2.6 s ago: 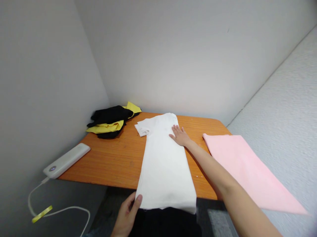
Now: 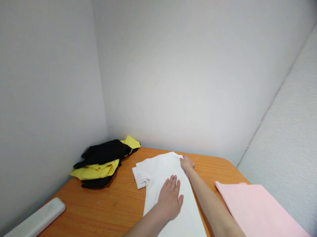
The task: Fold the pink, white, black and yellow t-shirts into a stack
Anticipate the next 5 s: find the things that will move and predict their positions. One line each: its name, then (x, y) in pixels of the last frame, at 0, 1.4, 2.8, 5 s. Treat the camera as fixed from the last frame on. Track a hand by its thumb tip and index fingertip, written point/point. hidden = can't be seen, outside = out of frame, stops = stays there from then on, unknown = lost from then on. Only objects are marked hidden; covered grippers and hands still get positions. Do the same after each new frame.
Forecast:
white t-shirt: (168, 194) (165, 201) (163, 202) (166, 208)
left hand: (183, 196)/(180, 182) (132, 165)/(133, 166) (134, 164)/(133, 161) (162, 169)/(161, 164)
right hand: (181, 158)/(183, 159) (156, 168)/(159, 160) (151, 173)/(152, 161) (150, 186)/(148, 174)

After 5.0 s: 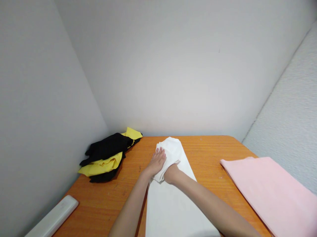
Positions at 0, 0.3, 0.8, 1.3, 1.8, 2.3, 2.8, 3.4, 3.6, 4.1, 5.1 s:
white t-shirt: (173, 190) (177, 185) (175, 185) (173, 182) (176, 186) (175, 190) (174, 192) (174, 195) (174, 195) (174, 196) (174, 193)
left hand: (165, 156)/(164, 151) (168, 159)/(166, 152) (175, 163)/(171, 155) (176, 166)/(170, 155) (176, 166)/(171, 155) (173, 163)/(168, 152) (148, 181)/(150, 173) (151, 178)/(151, 174) (150, 178)/(152, 175) (151, 176)/(153, 175) (158, 184)/(163, 171)
right hand: (155, 173)/(152, 162) (148, 199)/(151, 180) (159, 149)/(159, 149) (157, 144)/(160, 145) (162, 144)/(163, 142) (172, 164)/(171, 155) (175, 165)/(171, 154) (161, 171)/(161, 172) (163, 168)/(163, 171) (163, 177)/(162, 175) (168, 170)/(170, 155)

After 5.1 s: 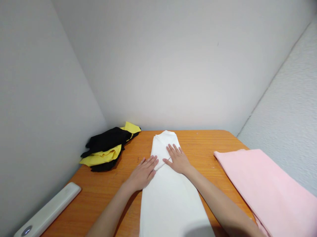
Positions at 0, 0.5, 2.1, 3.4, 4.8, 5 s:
white t-shirt: (169, 181) (172, 194) (180, 225) (169, 192) stops
left hand: (155, 172)/(160, 162) (156, 181)/(160, 166) outside/(141, 219) (132, 190)/(134, 196) (177, 211)/(171, 186) (175, 208)/(170, 184)
right hand: (164, 160)/(167, 148) (169, 166)/(169, 151) outside (196, 181)/(201, 188) unknown

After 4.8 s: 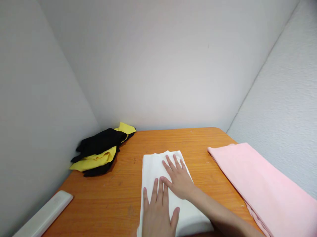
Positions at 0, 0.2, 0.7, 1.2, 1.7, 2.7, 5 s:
white t-shirt: (166, 190) (166, 189) (174, 209) (186, 212) (198, 206) (316, 201) outside
left hand: (176, 207)/(169, 184) (174, 204)/(168, 182) (187, 233)/(174, 209) (163, 176)/(157, 172) (172, 174)/(164, 175) (274, 192)/(252, 170) (158, 151)/(154, 137)

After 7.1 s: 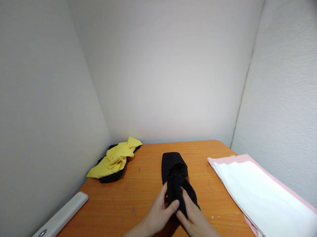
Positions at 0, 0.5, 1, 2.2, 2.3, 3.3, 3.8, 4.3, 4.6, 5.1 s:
black t-shirt with heart print: (176, 181) (175, 177) (171, 196) (174, 191) (174, 191) (174, 186) (173, 190) (173, 193) (171, 192) (172, 190)
left hand: (179, 203)/(176, 181) (139, 174)/(139, 168) (97, 157)/(91, 144) (161, 164)/(158, 157) (161, 165)/(159, 157) (180, 182)/(176, 170) (181, 183)/(177, 169) (162, 183)/(161, 174) (158, 192)/(153, 177) (153, 190)/(151, 177)
right hand: (178, 209)/(177, 187) (223, 184)/(216, 169) (261, 149)/(265, 135) (176, 161)/(177, 153) (176, 162)/(178, 154) (160, 162)/(162, 155) (161, 161)/(162, 155) (169, 169)/(174, 159) (174, 197)/(177, 179) (180, 196)/(181, 179)

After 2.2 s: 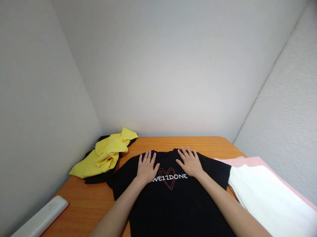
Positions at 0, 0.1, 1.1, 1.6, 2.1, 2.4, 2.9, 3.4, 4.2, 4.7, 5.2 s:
black t-shirt with heart print: (173, 194) (173, 193) (173, 190) (173, 195) (174, 201) (171, 200) (173, 199) (175, 202) (177, 203) (176, 201) (174, 205)
left hand: (159, 164)/(156, 153) (159, 164)/(157, 154) (184, 191)/(177, 172) (185, 192)/(179, 172) (161, 189)/(160, 176) (155, 200)/(149, 180) (149, 198)/(147, 180) outside (144, 210)/(146, 211) outside/(137, 233) outside/(124, 235)
right hand: (176, 160)/(178, 151) (177, 161)/(179, 151) (159, 161)/(161, 151) (159, 159)/(161, 151) (170, 172)/(175, 159) (176, 210)/(179, 184) (183, 210)/(184, 186) outside outside/(219, 236) outside outside

